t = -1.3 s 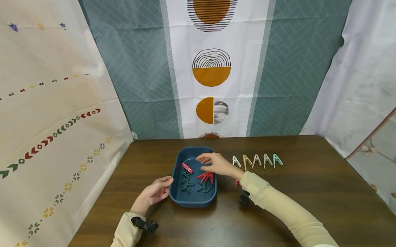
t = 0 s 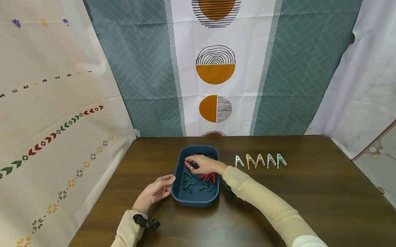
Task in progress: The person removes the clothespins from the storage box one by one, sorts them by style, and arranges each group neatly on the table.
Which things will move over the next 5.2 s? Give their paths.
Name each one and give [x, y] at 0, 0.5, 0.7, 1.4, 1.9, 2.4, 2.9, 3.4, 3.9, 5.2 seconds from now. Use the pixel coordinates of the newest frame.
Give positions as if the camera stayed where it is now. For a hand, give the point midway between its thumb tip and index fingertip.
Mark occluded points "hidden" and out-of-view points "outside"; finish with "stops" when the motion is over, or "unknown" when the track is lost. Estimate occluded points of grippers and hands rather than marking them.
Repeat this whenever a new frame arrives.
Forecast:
red clothespin: [189, 165] [188, 165] [189, 166] [188, 162] [193, 163] [193, 165] [191, 164] [194, 156] [202, 156] [229, 163]
right hand: [186, 167] [184, 166] [185, 168] [187, 158] [187, 159] [189, 166] [191, 166] [194, 158] [202, 156] [229, 164]

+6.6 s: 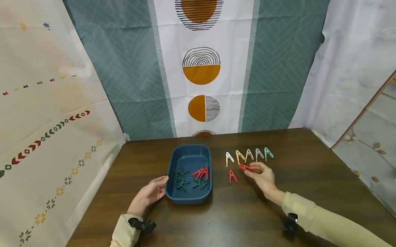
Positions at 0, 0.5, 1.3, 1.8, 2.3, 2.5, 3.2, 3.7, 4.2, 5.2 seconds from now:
red clothespin: [246, 168] [246, 172] [240, 177] stops
red clothespin: [204, 174] [204, 174] [204, 174] [204, 174] [204, 174] [204, 174] [204, 174] [204, 174] [204, 174] [192, 174]
red clothespin: [198, 173] [198, 173] [198, 173] [198, 173] [198, 173] [198, 173] [198, 173] [198, 173] [198, 173] [185, 176]
right hand: [246, 169] [245, 174] [243, 171] [236, 161] [223, 160] [218, 161] [203, 161] [195, 166] [194, 171] [183, 173]

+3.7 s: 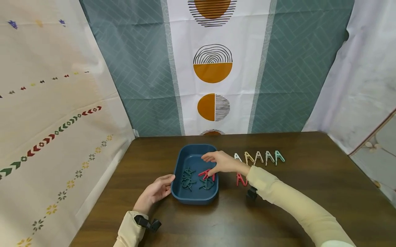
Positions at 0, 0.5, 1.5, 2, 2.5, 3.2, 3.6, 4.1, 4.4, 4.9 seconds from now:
red clothespin: [211, 176] [211, 176] [199, 175] [198, 173] [197, 172] [198, 169] [201, 168] [205, 166] [210, 167] [223, 168]
red clothespin: [205, 174] [205, 174] [192, 175] stops
right hand: [202, 166] [201, 171] [190, 173] [195, 175] [194, 174] [196, 170] [200, 168] [204, 167] [209, 167] [222, 169]

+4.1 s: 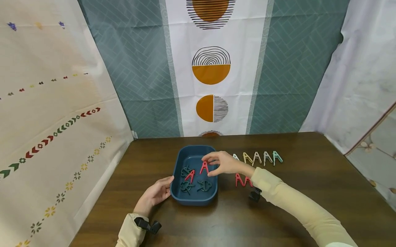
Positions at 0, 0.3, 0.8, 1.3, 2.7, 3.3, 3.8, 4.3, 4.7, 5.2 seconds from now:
red clothespin: [204, 167] [209, 167] [222, 169] [231, 171] [260, 178] stops
right hand: [203, 167] [208, 168] [221, 169] [230, 171] [257, 178] [254, 176] [244, 170] [231, 166] [218, 165] [205, 164]

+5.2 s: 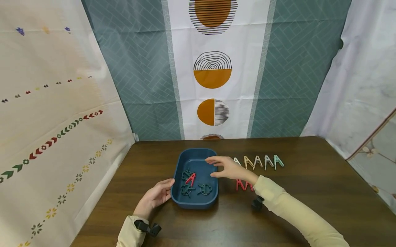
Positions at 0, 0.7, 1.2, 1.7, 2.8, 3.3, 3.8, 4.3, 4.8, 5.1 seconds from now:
red clothespin: [191, 179] [191, 179] [191, 179] [192, 179] [194, 175] [194, 171] [202, 168] [213, 166] [223, 165] [227, 165]
right hand: [206, 168] [192, 173] [190, 177] [188, 180] [192, 178] [192, 171] [200, 169] [210, 168] [221, 166] [225, 165]

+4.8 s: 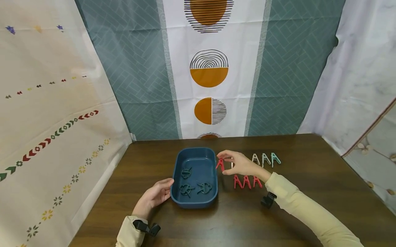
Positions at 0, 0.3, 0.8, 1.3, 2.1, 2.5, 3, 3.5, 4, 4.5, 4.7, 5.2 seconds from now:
red clothespin: [220, 164] [225, 163] [238, 167] [247, 170] [267, 179] stops
right hand: [218, 165] [223, 163] [236, 167] [245, 171] [263, 178] [263, 180] [248, 174] [232, 170] [216, 169] [202, 172] [197, 174] [186, 185]

